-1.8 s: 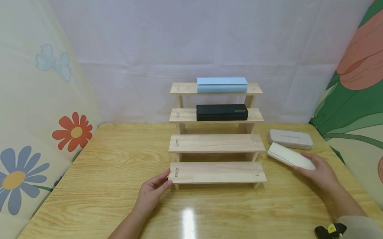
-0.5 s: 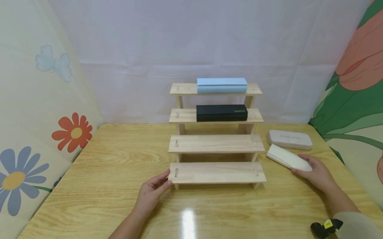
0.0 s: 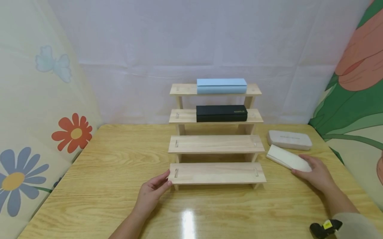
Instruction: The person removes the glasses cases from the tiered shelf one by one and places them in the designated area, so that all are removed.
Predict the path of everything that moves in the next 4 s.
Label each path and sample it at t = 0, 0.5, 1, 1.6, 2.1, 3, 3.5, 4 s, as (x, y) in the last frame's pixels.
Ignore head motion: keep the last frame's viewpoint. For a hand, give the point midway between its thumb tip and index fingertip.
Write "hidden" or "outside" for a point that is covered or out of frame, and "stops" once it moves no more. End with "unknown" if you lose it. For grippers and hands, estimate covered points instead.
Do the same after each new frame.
cream white glasses case: (289, 159) (290, 156) (293, 157) (294, 155) (293, 152) (291, 147) stops
right hand: (281, 161) (287, 158) (294, 157) (296, 155) (295, 153) (295, 149) (295, 148) (293, 146)

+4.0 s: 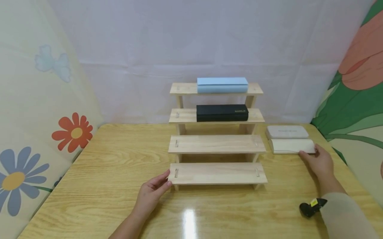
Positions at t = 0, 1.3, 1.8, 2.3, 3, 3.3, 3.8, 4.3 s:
right hand: (295, 146) (282, 126) (274, 119) (266, 115) (248, 109) (241, 109) (231, 109) unknown

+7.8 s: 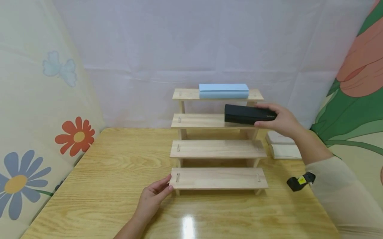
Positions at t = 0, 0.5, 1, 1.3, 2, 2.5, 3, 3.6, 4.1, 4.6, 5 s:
black glasses case: (251, 115) (262, 114) (272, 115) (280, 115) (296, 121) (304, 129) (305, 141) (302, 154) (300, 162) (299, 168) (297, 170)
right hand: (242, 114) (253, 114) (263, 115) (271, 115) (287, 120) (295, 128) (296, 141) (294, 154) (292, 163) (290, 167) (288, 170)

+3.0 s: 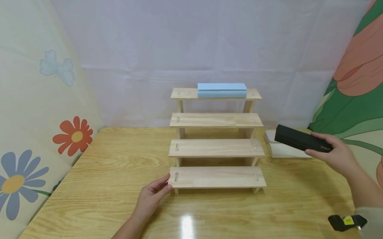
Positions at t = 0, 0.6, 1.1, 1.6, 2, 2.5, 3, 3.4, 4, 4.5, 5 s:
black glasses case: (303, 140) (300, 152) (298, 161) (296, 166) (295, 169) (295, 169) (295, 170) (297, 170) (297, 167) (298, 164) (296, 161)
right hand: (294, 140) (292, 152) (290, 162) (287, 166) (286, 168) unknown

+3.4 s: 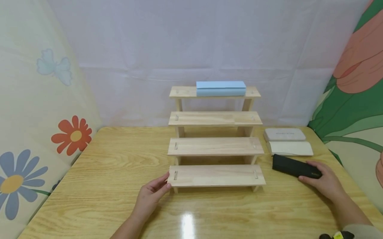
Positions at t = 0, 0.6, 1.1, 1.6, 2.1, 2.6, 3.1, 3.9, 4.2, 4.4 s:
black glasses case: (296, 168) (297, 165) (297, 162) (296, 159) stops

